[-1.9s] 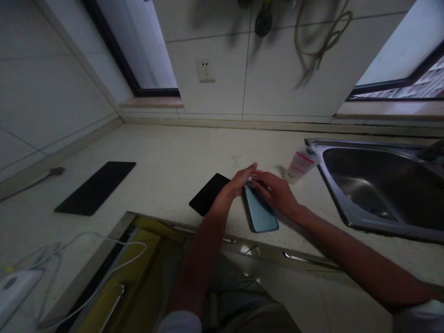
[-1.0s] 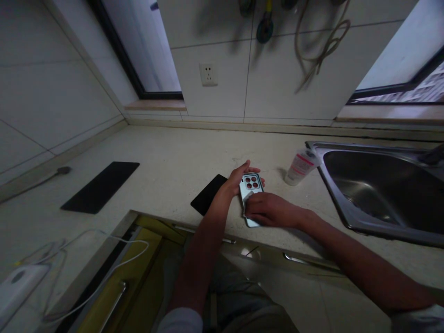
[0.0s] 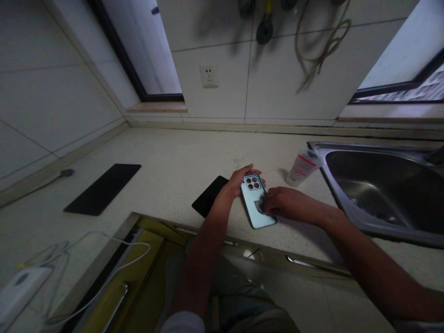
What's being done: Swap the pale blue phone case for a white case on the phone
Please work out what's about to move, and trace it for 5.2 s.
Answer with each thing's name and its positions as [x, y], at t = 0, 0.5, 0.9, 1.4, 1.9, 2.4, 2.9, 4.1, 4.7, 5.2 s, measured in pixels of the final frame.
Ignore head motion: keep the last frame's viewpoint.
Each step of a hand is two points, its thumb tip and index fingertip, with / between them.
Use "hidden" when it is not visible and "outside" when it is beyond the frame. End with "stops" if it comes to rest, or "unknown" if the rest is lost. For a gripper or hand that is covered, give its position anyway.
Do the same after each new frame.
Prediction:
pale blue phone case: [257, 200] [258, 205] [259, 210] [257, 203] [253, 194] [252, 189] [251, 186] [261, 178] stops
white smartphone with black screen: [210, 195] [210, 195] [210, 195] [210, 195] [210, 195] [210, 195] [210, 195] [210, 195] [219, 193] [228, 188]
small white cleaning wipe: [260, 204] [256, 177] [256, 177] [255, 177] [256, 182] [270, 198] [268, 194] [275, 181] [250, 193] [249, 189]
right hand: [269, 209]/[271, 219] [261, 183]/[256, 185] [254, 182]/[245, 183] [260, 178]/[257, 179] [257, 183]/[257, 184] [269, 201]/[276, 198] [270, 194]/[271, 193] [276, 173]/[280, 179] [252, 189]/[257, 193] [255, 184]/[255, 189]

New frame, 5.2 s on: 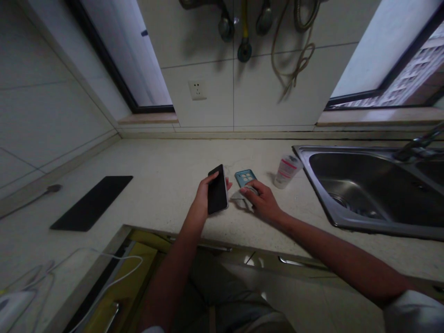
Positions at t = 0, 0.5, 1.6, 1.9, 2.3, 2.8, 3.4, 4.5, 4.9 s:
white smartphone with black screen: [218, 195] [227, 190] [223, 187] [226, 195] [225, 190] [227, 193] [227, 196] [222, 192] [220, 191]
small white cleaning wipe: [238, 194] [246, 173] [220, 193] [219, 177] [226, 209] [238, 198] [220, 174] [231, 196] [229, 213]
right hand: [243, 189]/[244, 193] [252, 172]/[252, 172] [226, 210]/[216, 203] [221, 193]/[215, 181] [231, 219]/[226, 218] [241, 201]/[240, 205] [222, 174]/[222, 175] [235, 197]/[236, 199] [229, 209]/[232, 211]

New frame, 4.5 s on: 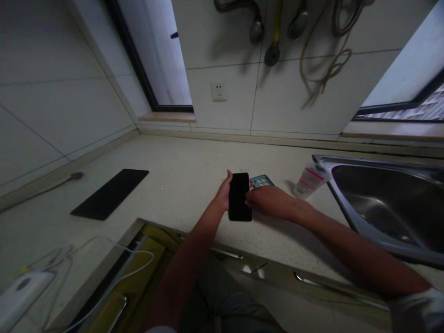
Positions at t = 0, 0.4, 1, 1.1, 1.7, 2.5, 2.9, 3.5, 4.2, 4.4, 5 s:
white smartphone with black screen: [240, 196] [237, 195] [229, 196] [228, 196] [238, 197] [241, 200] [239, 197] stops
small white cleaning wipe: [247, 201] [246, 218] [228, 194] [233, 197] [241, 173] [247, 195] [251, 208] [243, 213] [233, 219] [244, 209] [249, 201]
left hand: [229, 170]/[248, 178] [232, 169]/[241, 178] [223, 166]/[238, 173] [226, 167]/[240, 173] [232, 173]/[241, 169] [229, 167]/[247, 174] [226, 167]/[244, 168] stops
right hand: [252, 202]/[252, 205] [247, 214]/[249, 217] [229, 196]/[230, 198] [232, 192]/[232, 194] [242, 174]/[241, 176] [241, 178]/[238, 180] [246, 195]/[244, 198] [237, 187]/[235, 187] [237, 218]/[237, 217] [241, 203]/[240, 204] [255, 196]/[254, 197]

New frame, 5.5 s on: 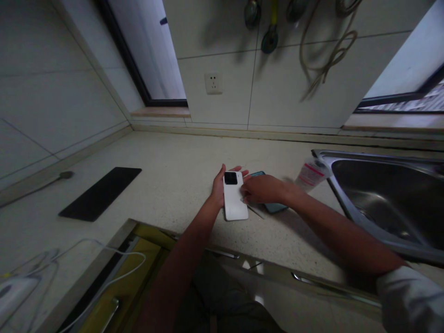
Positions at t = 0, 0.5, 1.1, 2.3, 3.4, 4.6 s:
small white cleaning wipe: [246, 200] [246, 203] [245, 207] [240, 199] [239, 208] [238, 209]
right hand: [247, 198]/[249, 197] [245, 199]/[245, 199] [244, 202]/[246, 198] [243, 198]/[246, 198] [239, 208]/[241, 206] [238, 208]/[240, 205]

